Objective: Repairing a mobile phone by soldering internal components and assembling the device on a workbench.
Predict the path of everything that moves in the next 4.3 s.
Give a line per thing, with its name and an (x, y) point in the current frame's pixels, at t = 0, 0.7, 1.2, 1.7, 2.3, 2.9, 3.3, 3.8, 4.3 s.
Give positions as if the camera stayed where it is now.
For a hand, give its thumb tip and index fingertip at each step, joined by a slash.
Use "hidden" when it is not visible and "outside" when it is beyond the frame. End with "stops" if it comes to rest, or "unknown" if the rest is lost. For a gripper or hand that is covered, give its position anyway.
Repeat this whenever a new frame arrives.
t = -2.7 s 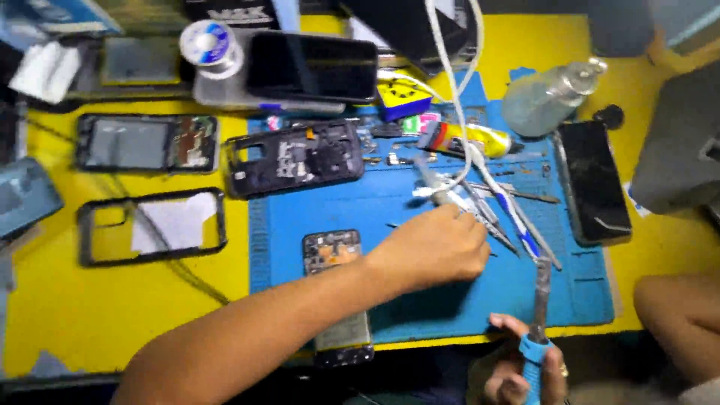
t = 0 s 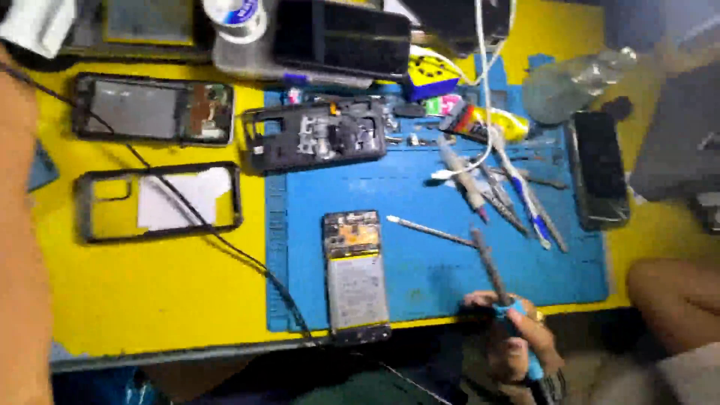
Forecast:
soldering iron with blue handle: (510, 313) (452, 302) (435, 308) (445, 332) (452, 334) (450, 318) (452, 327) stops
opened Oppo phone with exposed battery: (356, 277) (356, 277) (357, 286) (349, 288) (345, 288) (354, 291) (357, 295) stops
silver craft knife with hooked blade: hidden hidden (337, 300) (301, 309) (298, 298) (327, 274) (305, 288) (311, 286) (313, 291)
right hand: (516, 339)/(510, 312) (465, 311)/(454, 288) (450, 338)/(449, 302) (469, 351)/(451, 316) (470, 345)/(455, 316) (462, 335)/(447, 311) (461, 332)/(450, 326) (461, 337)/(450, 327) (460, 338)/(451, 328)

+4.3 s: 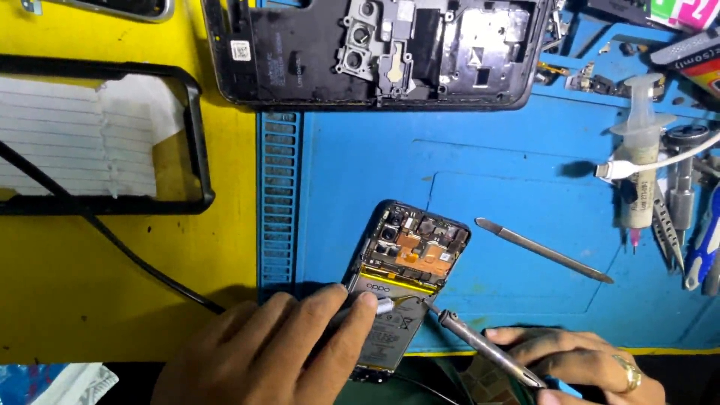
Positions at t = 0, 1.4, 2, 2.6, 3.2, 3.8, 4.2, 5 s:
soldering iron with blue handle: (533, 381) (535, 381) (536, 381) (536, 380) (538, 380) (539, 381) (513, 400) (541, 397)
opened Oppo phone with exposed battery: (398, 289) (397, 290) (397, 290) (396, 290) (396, 289) (395, 289) (396, 286) (403, 306)
silver craft knife with hooked blade: (340, 316) (346, 316) (345, 317) (341, 314) (341, 313) (340, 309) (344, 305) (376, 311)
left hand: (355, 338)/(366, 299) (358, 338)/(366, 300) (357, 332)/(361, 302) (341, 321)/(362, 299) (340, 315)/(363, 300) (344, 318)/(366, 298) (354, 330)/(369, 292) (349, 348)/(364, 299)
right hand: (539, 394)/(530, 379) (542, 392)/(529, 378) (541, 396)/(529, 384) (543, 401)/(536, 391) (542, 400)/(536, 391) (539, 403)/(532, 383) (497, 403)/(497, 399) outside/(553, 389)

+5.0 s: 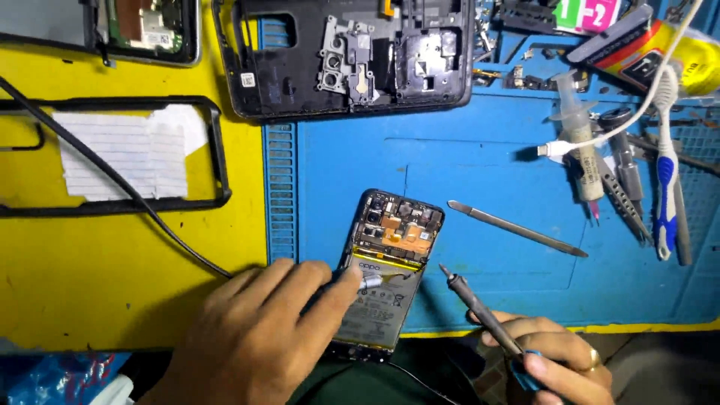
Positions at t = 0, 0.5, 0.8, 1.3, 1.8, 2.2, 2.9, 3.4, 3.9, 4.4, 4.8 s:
soldering iron with blue handle: (519, 358) (502, 362) (501, 360) (528, 361) (577, 361) (574, 359) (567, 363) (527, 367) (507, 358) (497, 349) (495, 347)
opened Oppo phone with exposed battery: (385, 276) (385, 275) (385, 273) (388, 272) (382, 265) (388, 268) (393, 281) (395, 293) (388, 303) stops
silver craft knife with hooked blade: (364, 283) (334, 286) (367, 281) (379, 319) (319, 281) (325, 278) (434, 184) (426, 189) stops
left hand: (341, 308)/(352, 272) (343, 300)/(354, 272) (347, 287)/(354, 273) (378, 347)/(378, 277) (394, 336)/(402, 303) (407, 327)/(433, 290) (382, 212)/(410, 174) (379, 259)/(400, 244) (389, 235)/(371, 267) (376, 218)/(361, 257) (383, 218)/(363, 261)
right hand: (544, 392)/(527, 349) (507, 382)/(499, 350) (498, 372)/(497, 350) (554, 394)/(539, 356) (602, 386)/(595, 346) (597, 380)/(591, 341) (594, 390)/(586, 348) (551, 387)/(529, 347) (533, 378)/(508, 339) (515, 373)/(502, 333) (512, 372)/(501, 333)

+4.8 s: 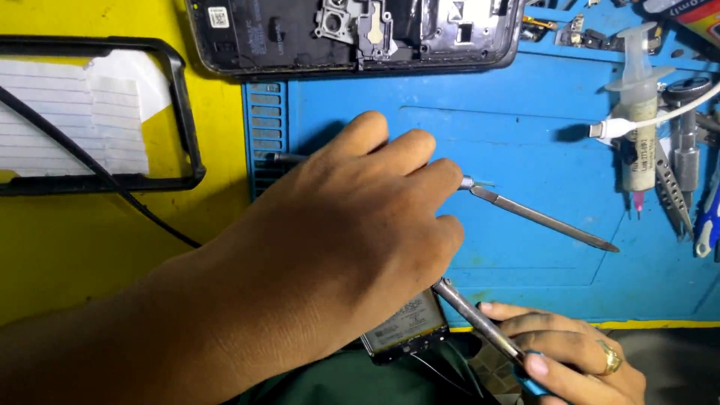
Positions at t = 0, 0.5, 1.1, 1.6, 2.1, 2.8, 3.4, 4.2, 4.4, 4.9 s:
opened Oppo phone with exposed battery: (403, 315) (405, 322) (402, 313) (385, 279) stops
silver craft knife with hooked blade: (466, 183) (466, 183) (466, 183) (466, 183) (489, 194) (350, 253) (383, 259) stops
left hand: (404, 216)/(379, 270) (386, 219)/(380, 275) (386, 213)/(374, 267) (377, 146)/(366, 205) (440, 153)/(399, 217) (347, 273)/(361, 246) (346, 259)/(355, 241) (346, 258)/(346, 247) (368, 252)/(318, 269) (368, 253)/(326, 262)
right hand: (540, 390)/(529, 346) (520, 368)/(520, 347) (519, 363)/(517, 348) (526, 372)/(529, 347) (531, 370)/(534, 346) (523, 358)/(510, 349) (523, 357)/(508, 352) (521, 363)/(516, 344) (521, 363)/(514, 344) (521, 358)/(507, 349)

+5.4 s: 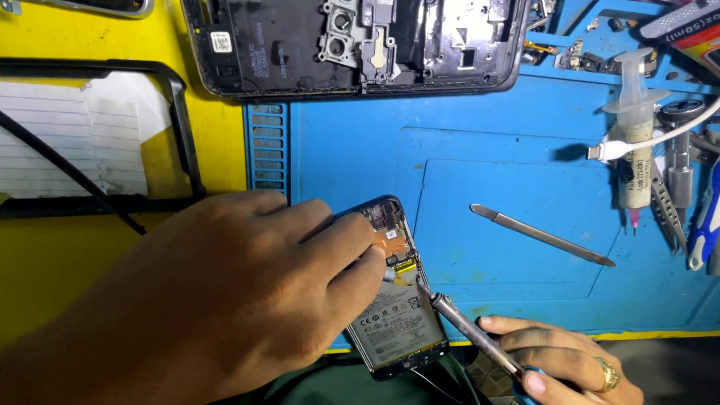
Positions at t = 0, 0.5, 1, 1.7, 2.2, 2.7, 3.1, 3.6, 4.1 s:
soldering iron with blue handle: (521, 376) (521, 375) (523, 378) (523, 378) (523, 377) (522, 376) (526, 378) (607, 358) (659, 302)
silver craft knife with hooked blade: (388, 273) (389, 273) (386, 274) (390, 276) (389, 274) (389, 274) (390, 274) (369, 275) (127, 225)
left hand: (369, 264)/(328, 273) (367, 270)/(332, 271) (361, 267)/(330, 267) (366, 273)/(351, 261) (371, 270)/(338, 267) (370, 268)/(332, 274) (375, 266)/(323, 279) (334, 299)/(357, 253) (159, 228)/(174, 205)
right hand: (521, 374)/(509, 362) (522, 374)/(508, 367) (524, 376)/(512, 368) (524, 374)/(509, 367) (523, 369)/(510, 369) (524, 370)/(507, 368) (529, 376)/(514, 365) (627, 382)/(612, 327) (644, 272)/(646, 227)

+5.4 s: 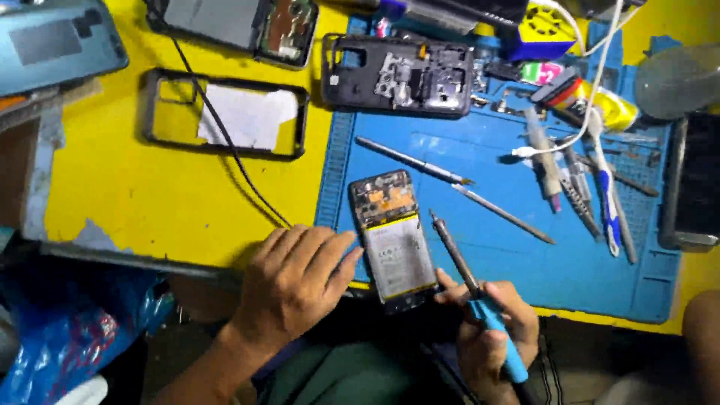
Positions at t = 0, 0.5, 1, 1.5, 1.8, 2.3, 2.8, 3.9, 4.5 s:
soldering iron with blue handle: (484, 309) (494, 296) (487, 300) (486, 306) (485, 304) (486, 308) (485, 305) (484, 298) (478, 295)
opened Oppo phone with exposed battery: (394, 240) (380, 243) (379, 243) (379, 250) (380, 249) (379, 247) (379, 247) (395, 274) (393, 278)
left hand: (361, 251)/(351, 238) (395, 278)/(382, 244) (413, 279)/(403, 242) (419, 289)/(400, 252) (417, 284)/(400, 250) (414, 277)/(400, 248) (411, 274)/(399, 249) (398, 211)/(383, 231) (398, 216)/(382, 233)
right hand: (500, 333)/(492, 288) (507, 313)/(501, 282) (490, 304)/(483, 290) (487, 296)/(478, 308) (487, 294)/(479, 309) (490, 298)/(478, 309) (486, 296)/(477, 308) (488, 305)/(484, 283) (481, 300)/(478, 283)

